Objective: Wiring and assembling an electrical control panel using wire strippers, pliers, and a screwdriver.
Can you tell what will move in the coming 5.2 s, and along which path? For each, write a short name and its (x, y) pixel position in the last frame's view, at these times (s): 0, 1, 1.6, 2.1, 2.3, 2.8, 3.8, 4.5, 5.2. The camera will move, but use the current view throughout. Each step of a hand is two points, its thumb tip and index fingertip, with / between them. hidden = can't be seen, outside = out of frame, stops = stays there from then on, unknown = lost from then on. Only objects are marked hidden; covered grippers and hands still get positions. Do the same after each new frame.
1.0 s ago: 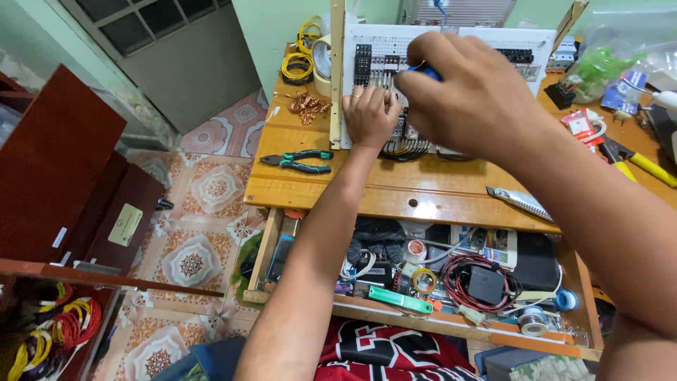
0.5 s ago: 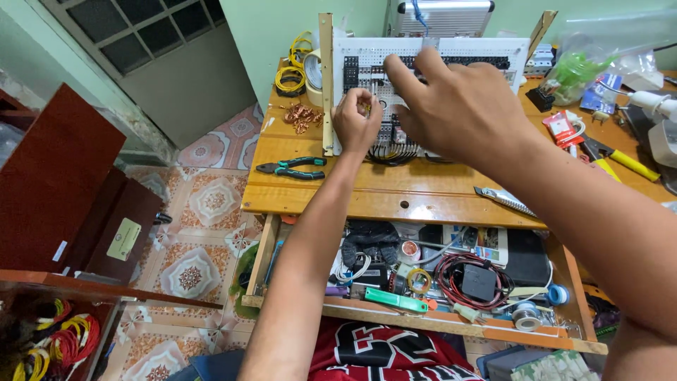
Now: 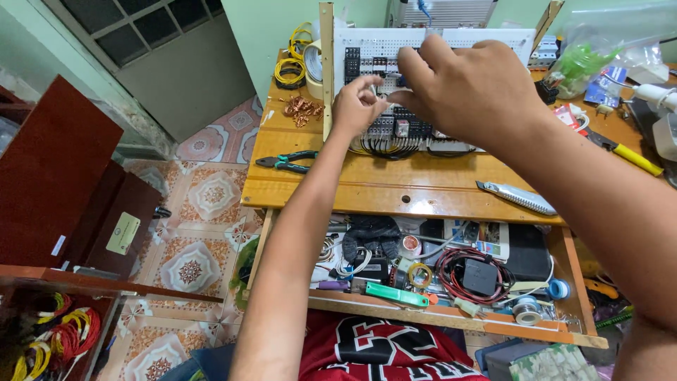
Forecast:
blue and black screwdriver: (403, 81) (434, 96) (441, 120) (439, 87) (431, 83) (417, 83) (405, 79) (410, 72) (402, 71)
left hand: (390, 102)/(383, 81) (383, 97)/(382, 97) (385, 99)/(383, 95) (373, 89)/(376, 82) (377, 90)/(376, 89) (377, 91)/(376, 92) (371, 96)/(372, 96) (372, 95)/(371, 102) (376, 90)/(367, 70)
right hand: (392, 93)/(414, 63) (428, 88)/(462, 101) (442, 115)/(469, 112) (437, 79)/(468, 81) (424, 79)/(454, 78) (408, 83)/(437, 89) (389, 92)/(398, 89) (400, 89)/(401, 78) (395, 79)/(396, 71)

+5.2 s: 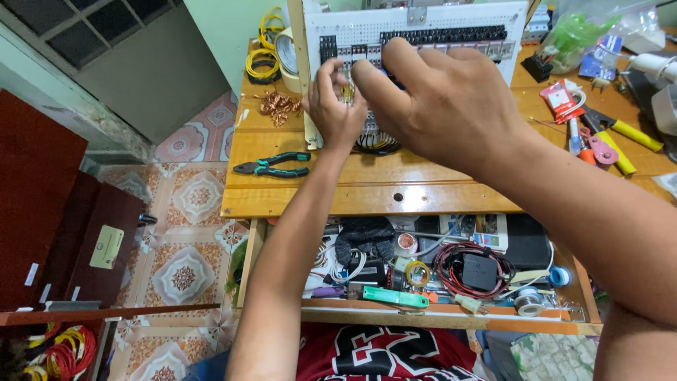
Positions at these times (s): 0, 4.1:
blue and black screwdriver: (385, 72) (379, 94)
left hand: (358, 84)/(345, 63) (367, 67)/(377, 57)

